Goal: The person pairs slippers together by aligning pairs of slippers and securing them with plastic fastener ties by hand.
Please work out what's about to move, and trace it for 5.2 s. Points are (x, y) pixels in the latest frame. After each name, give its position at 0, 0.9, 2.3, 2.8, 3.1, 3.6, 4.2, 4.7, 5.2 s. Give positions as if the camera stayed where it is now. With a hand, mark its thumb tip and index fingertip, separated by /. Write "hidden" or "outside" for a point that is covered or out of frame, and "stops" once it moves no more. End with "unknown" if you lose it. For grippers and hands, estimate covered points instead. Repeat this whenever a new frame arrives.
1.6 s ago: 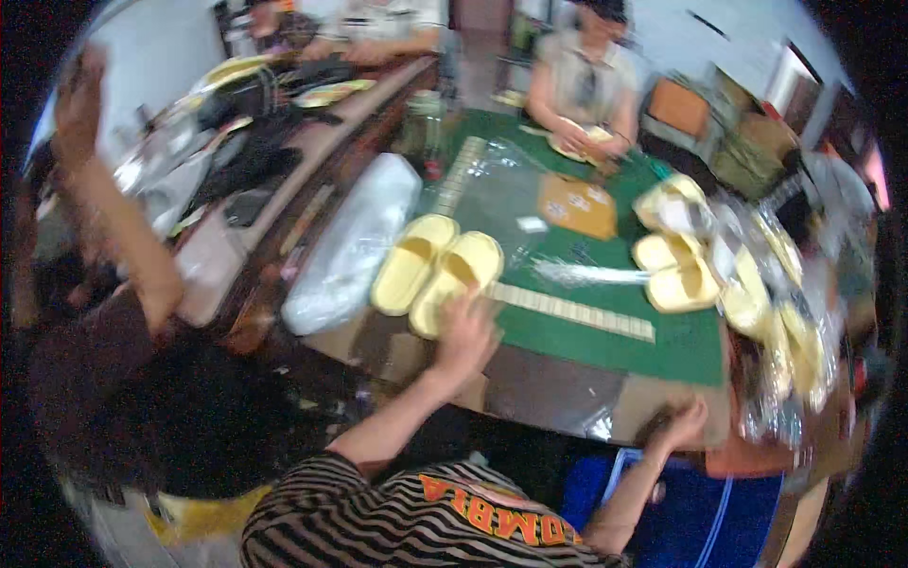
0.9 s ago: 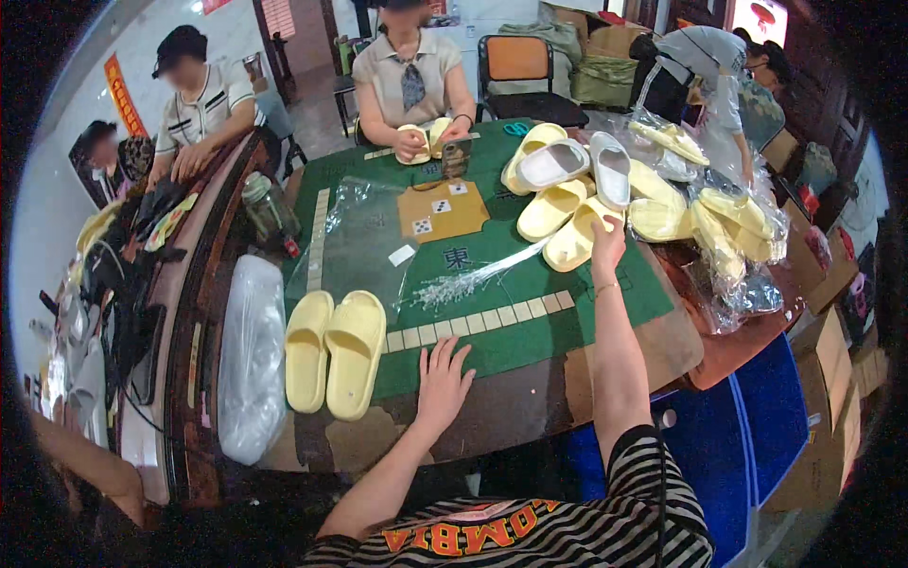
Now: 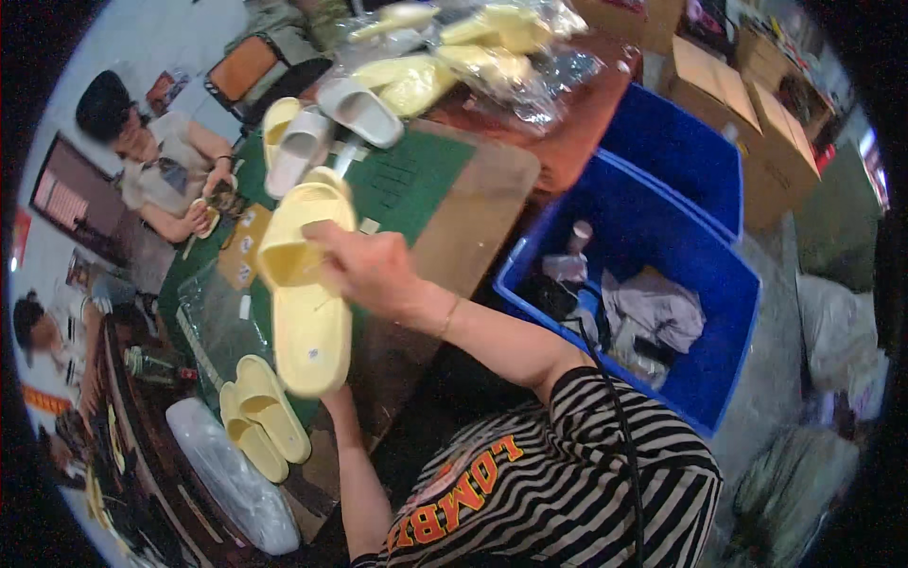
yellow slipper (left foot): (284, 234) (333, 330) (361, 302) (343, 336) (322, 351) (306, 376) stops
yellow slipper (right foot): (311, 284) (393, 318) (398, 315) (403, 322) (384, 356) (374, 374) (374, 376) (370, 386) (378, 381)
thin clear plastic fastener tie: hidden hidden hidden (397, 239) (402, 266) (398, 325) (392, 326) (394, 319) (393, 316)
left hand: (334, 350)/(322, 341) (347, 398)/(325, 388) (333, 392)/(327, 388) (382, 343)/(356, 336) (357, 365)/(343, 361) (386, 369)/(384, 356) (392, 357)/(387, 342) (361, 387)/(358, 376) outside/(134, 523)
right hand: (335, 253)/(319, 229) (386, 341)/(384, 335) (391, 387)/(392, 385) (426, 238)/(419, 245) (420, 261)/(417, 258) (405, 316)/(403, 316) (400, 328)/(397, 324) (401, 320)/(398, 316) (401, 316)/(397, 314)

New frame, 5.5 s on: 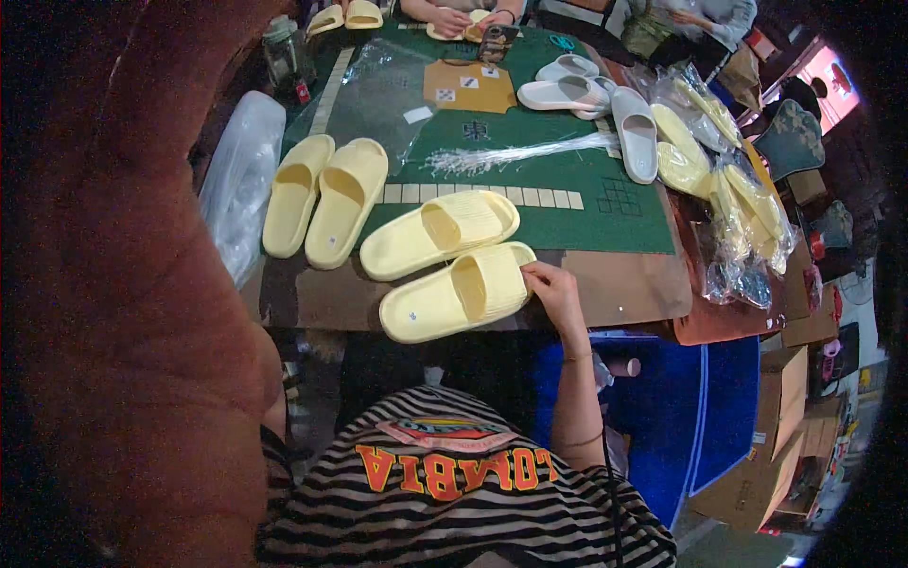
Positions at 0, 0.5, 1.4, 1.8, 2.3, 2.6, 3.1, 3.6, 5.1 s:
yellow slipper (right foot): (458, 291) (451, 290) (453, 292) (432, 295) (448, 293) stops
thin clear plastic fastener tie: (519, 267) (509, 265) (507, 268) (499, 277) (547, 286) (549, 256) (474, 208) (477, 205) (560, 250)
left hand: (190, 230)/(185, 37) (548, 16)/outside (461, 288)/(467, 280) (438, 293)/(441, 286) (367, 247)/(373, 251) (350, 217)/(359, 217) (428, 233)/(431, 235) (435, 208)/(435, 208) (441, 232)/(448, 218)
right hand: (524, 273)/(522, 268) (518, 273)/(517, 269) (513, 277)/(508, 276) (522, 277)/(519, 274) (582, 295)/(581, 297) (593, 251)/(590, 255) (484, 210)/(483, 212) (483, 213)/(477, 212) (664, 262)/(662, 263)

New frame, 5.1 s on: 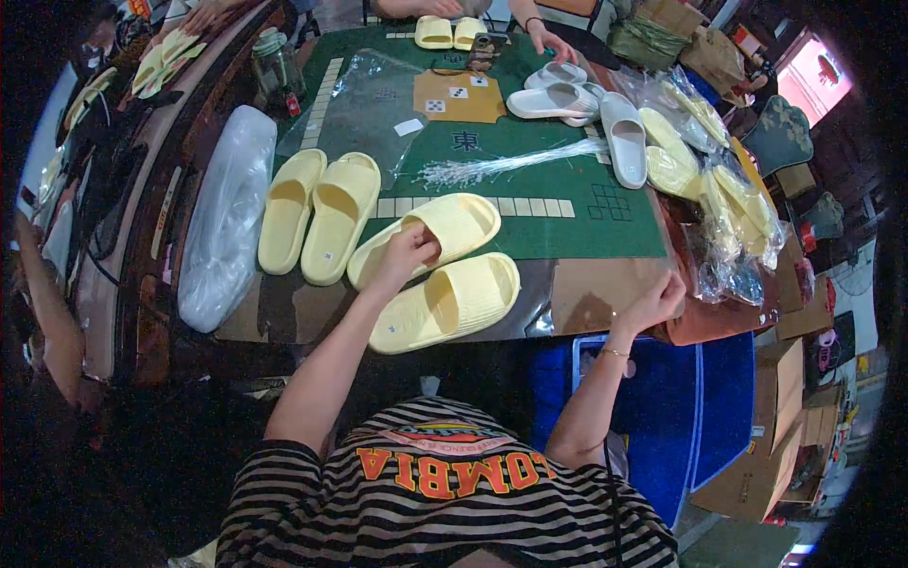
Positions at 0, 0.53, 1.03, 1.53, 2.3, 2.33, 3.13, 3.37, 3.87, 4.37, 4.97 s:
yellow slipper (left foot): (430, 237) (417, 239) (413, 244) (415, 244) (415, 247) (416, 246) (437, 234) (439, 233) (423, 251) (406, 255) (402, 257)
thin clear plastic fastener tie: (553, 257) (479, 254) (474, 266) (469, 269) (470, 249) (471, 249) (485, 245) (481, 229) (491, 254) (512, 256) hidden
left hand: (435, 243)/(442, 228) (397, 240)/(404, 235) (424, 271)/(421, 259) (425, 259)/(424, 255) (427, 282)/(424, 265) (426, 281)/(423, 265) (463, 239)/(464, 241) (464, 242)/(464, 243) (453, 262)/(441, 232) (493, 259)/(489, 256) (479, 257)/(479, 245)
right hand: (656, 266)/(654, 266) (528, 251)/(531, 254) (509, 270)/(511, 271) (501, 276)/(505, 275) (515, 224)/(516, 230) (511, 225)/(512, 229) (515, 244)/(514, 241) (502, 218)/(502, 215) (508, 254)/(512, 255) (534, 251)/(539, 256) (588, 250)/(576, 250)

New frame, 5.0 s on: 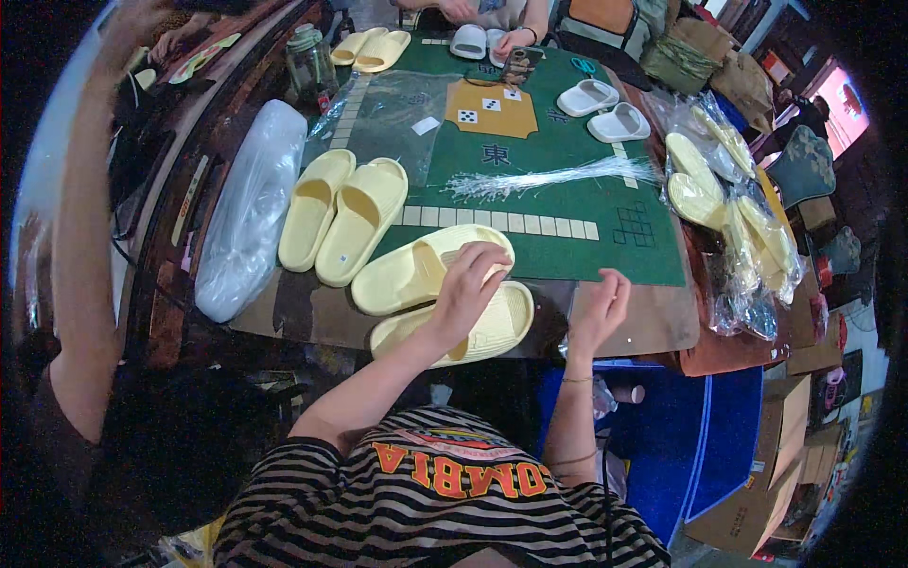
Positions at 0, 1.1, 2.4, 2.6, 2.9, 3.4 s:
yellow slipper (left foot): (428, 267) (299, 228) (291, 210) stops
yellow slipper (right foot): (457, 325) (341, 253) (342, 234) stops
pair of white slippers: (603, 111) (603, 111) (603, 111) (603, 111) (608, 114) (613, 131)
left hand: (504, 274)/(505, 263) (307, 249)/(298, 243) (482, 281)/(485, 256) (485, 286)/(489, 259) (485, 289)/(489, 259) (487, 278)/(491, 250)
right hand: (612, 276)/(600, 275) (618, 281)/(591, 281) (597, 120)/(598, 117) (592, 109)/(599, 104) (595, 106)/(601, 109) (608, 132)/(616, 126)

